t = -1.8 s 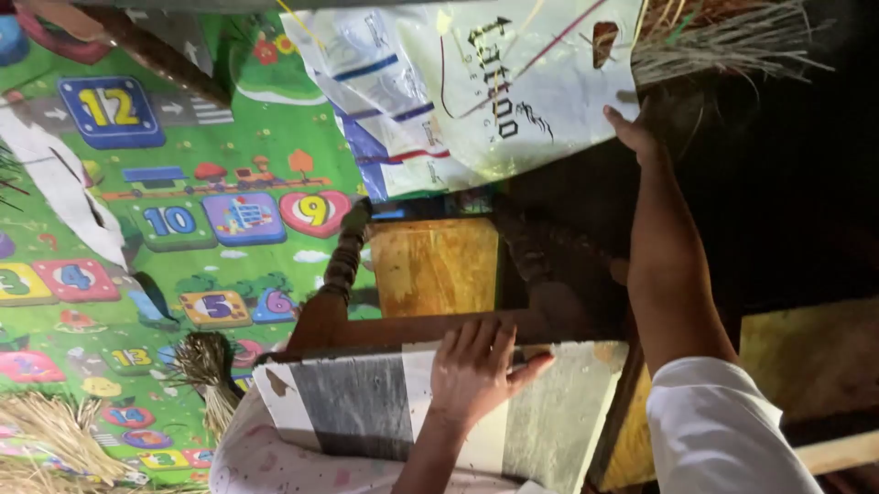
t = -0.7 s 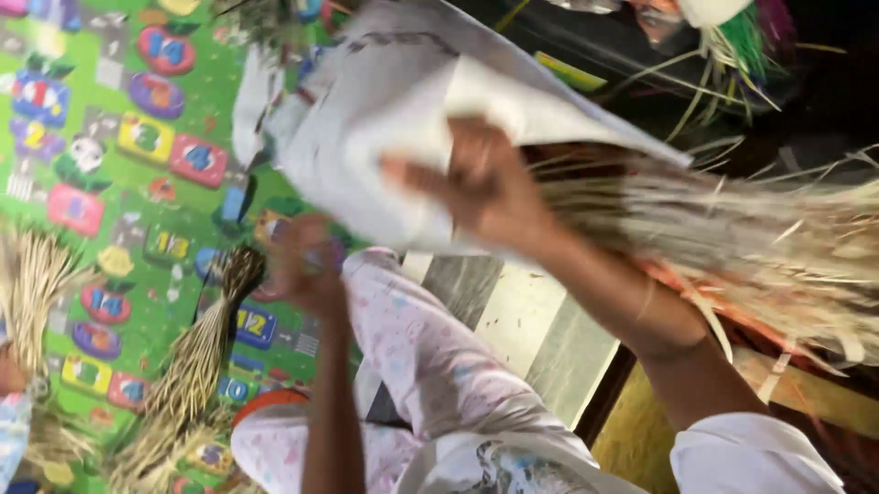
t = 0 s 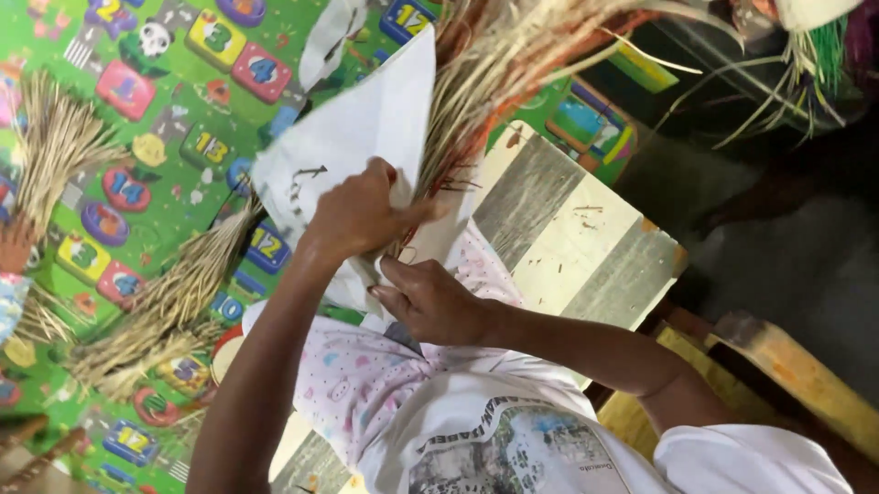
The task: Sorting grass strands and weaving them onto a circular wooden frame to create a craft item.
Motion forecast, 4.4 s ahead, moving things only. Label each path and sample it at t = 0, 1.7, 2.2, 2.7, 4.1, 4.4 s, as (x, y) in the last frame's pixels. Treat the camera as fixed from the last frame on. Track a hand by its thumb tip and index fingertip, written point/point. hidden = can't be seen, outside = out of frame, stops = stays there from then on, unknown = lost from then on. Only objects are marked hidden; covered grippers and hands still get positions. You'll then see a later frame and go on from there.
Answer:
white plastic bag of dried grass: (364, 172) (396, 126) outside (592, 63) (546, 136) (546, 136)
partly woven red and cream grass bundle: (494, 82) hidden hidden outside (104, 356) (127, 387)
left hand: (443, 212)/(390, 190) outside outside (566, 83)/(543, 56) (198, 312)/(135, 307) (200, 303)/(173, 277)

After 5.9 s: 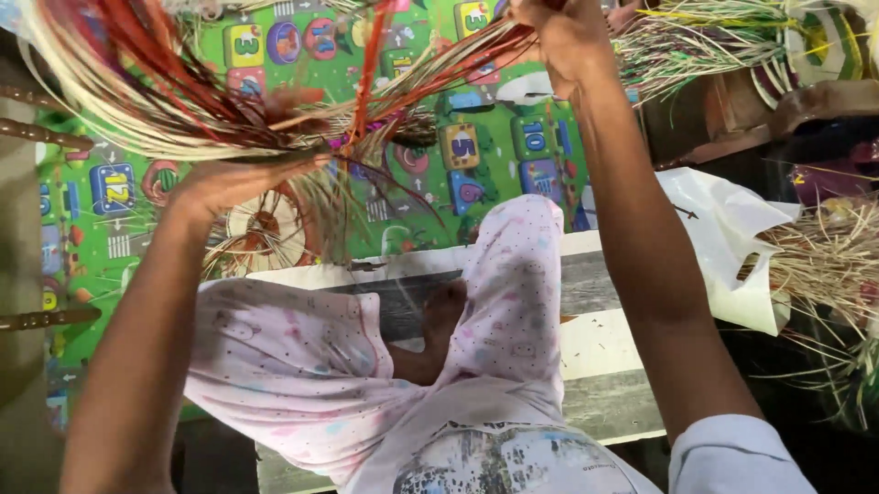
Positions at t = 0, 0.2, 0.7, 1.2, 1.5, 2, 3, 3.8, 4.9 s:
partly woven red and cream grass bundle: (316, 117) (306, 86) (302, 91) (294, 70) (280, 64) (143, 118) (281, 127) (394, 185) (443, 229)
left hand: (263, 103)/(293, 92) (329, 124)/(302, 111) (276, 83)/(216, 92) (268, 50)/(278, 65) (219, 41)/(227, 56) (139, 82)/(102, 91) (323, 134)/(334, 126) (280, 189)/(276, 187) (459, 320)/(430, 315)
right hand: (528, 4)/(520, 15) outside outside/(552, 1) outside outside/(569, 22) outside (331, 184)/(319, 144) (484, 152)/(478, 145) (485, 232)/(481, 230)

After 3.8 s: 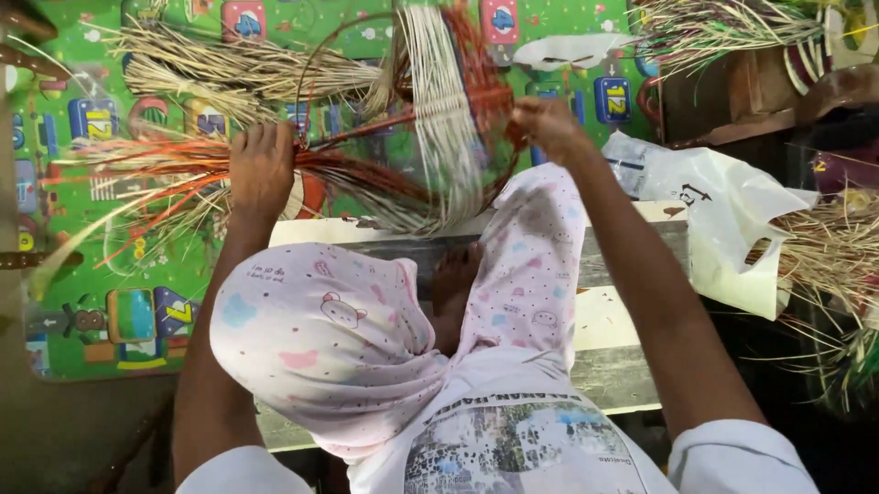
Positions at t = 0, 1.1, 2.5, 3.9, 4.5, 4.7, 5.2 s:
partly woven red and cream grass bundle: (412, 144) (453, 197) (451, 180) stops
left hand: (289, 138)/(284, 136) (470, 291)/(439, 285) (438, 188)/(421, 184) (428, 206)/(421, 204) (427, 196)/(425, 196) (438, 195)/(438, 192) (433, 198)/(436, 191)
right hand: (511, 115)/(505, 108) (497, 204)/(492, 201) (472, 156)/(476, 149) (484, 180)/(487, 175) stops

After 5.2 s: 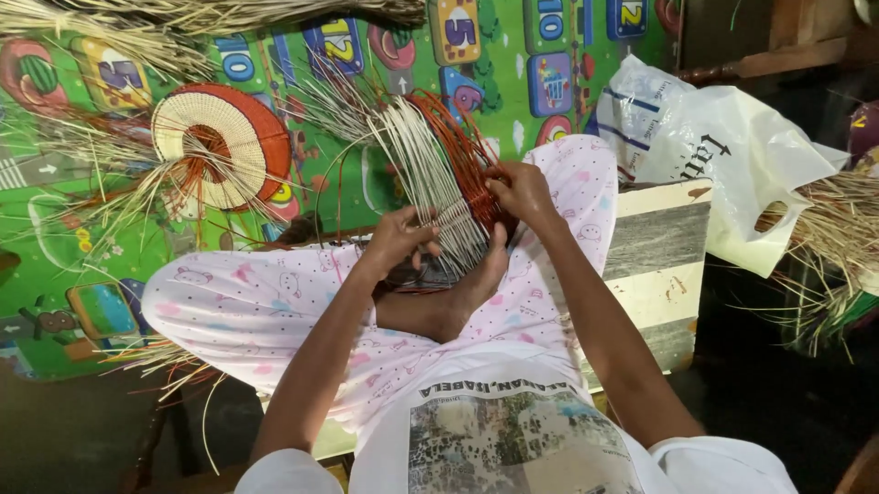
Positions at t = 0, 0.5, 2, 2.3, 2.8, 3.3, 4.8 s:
partly woven red and cream grass bundle: (455, 202) (461, 203) (465, 201) (465, 204) (462, 203) (461, 202) (479, 210)
left hand: (436, 233)/(436, 214) (436, 230)/(440, 218) (450, 226)/(454, 217) (451, 222)/(447, 207) (462, 225)/(456, 213) (467, 223)/(466, 215) unknown
right hand: (486, 185)/(486, 177) (500, 181)/(504, 181) (491, 185)/(493, 181) (489, 187)/(496, 184) (481, 189)/(487, 184) (479, 197)/(483, 187) (652, 309)/(642, 295)

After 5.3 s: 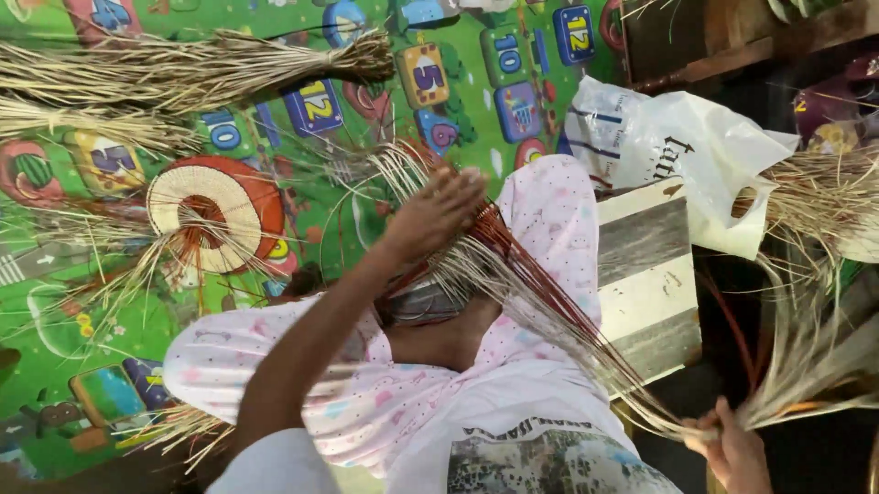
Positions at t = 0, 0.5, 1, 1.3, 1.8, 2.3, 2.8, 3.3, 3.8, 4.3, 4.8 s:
partly woven red and cream grass bundle: (467, 233) (473, 239) (474, 238) (481, 236) (491, 235) (488, 239) (489, 234) (499, 237) (488, 244) (463, 239) (461, 233)
left hand: (464, 222)/(485, 184) (517, 286)/(518, 238) (485, 206)/(488, 203) (492, 201)/(490, 207) (501, 170)/(501, 172) (489, 203)/(492, 204) (494, 201)/(492, 201) (494, 213)/(497, 206) (505, 228)/(505, 222) (476, 329)/(450, 330) (496, 361)/(459, 335)
right hand: (712, 400)/(708, 419) (584, 238)/(579, 230) (490, 199)/(489, 197) (508, 214)/(501, 209) (504, 214)/(498, 198) (506, 205)/(501, 199) (494, 192)/(493, 186) (604, 173)/(596, 159) (793, 290)/(831, 296) (498, 209)/(481, 204) (495, 214)/(477, 198)

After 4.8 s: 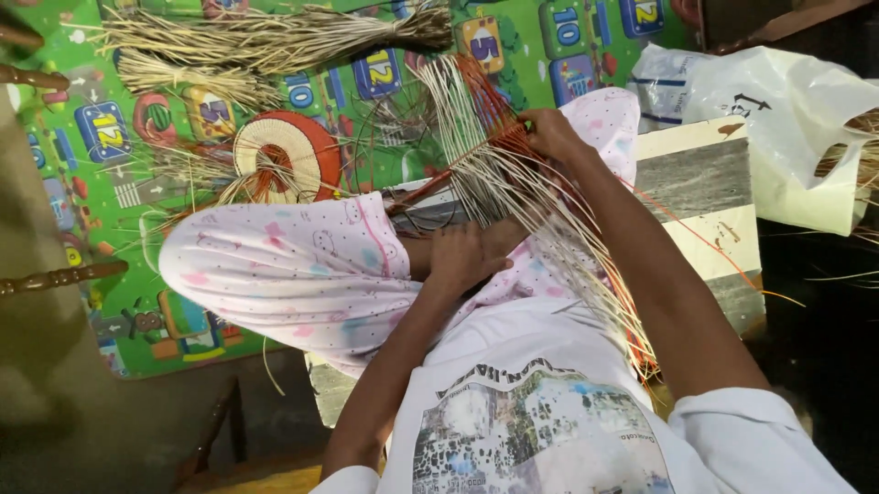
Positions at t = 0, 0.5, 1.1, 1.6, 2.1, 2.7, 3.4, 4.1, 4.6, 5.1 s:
partly woven red and cream grass bundle: (492, 158) (491, 162) (491, 161) (493, 160) (495, 156) (497, 148) (491, 145) (485, 138) (495, 127) (500, 135)
left hand: (509, 264)/(474, 236) (520, 267)/(480, 239) (511, 264)/(475, 237) (457, 218)/(448, 219) (402, 204)/(401, 207) (477, 128)/(461, 144) (453, 102)/(454, 116) (379, 1)/(388, 9) (382, 3)/(387, 14) (404, 23)/(374, 9)
right hand: (527, 137)/(510, 122) (527, 142)/(513, 128) (529, 141)/(512, 126) (532, 142)/(515, 128) (531, 135)/(517, 126) (518, 146)/(531, 147) (507, 139)/(515, 160) (481, 162)/(476, 197) (524, 184)/(537, 219) (635, 219)/(638, 187)

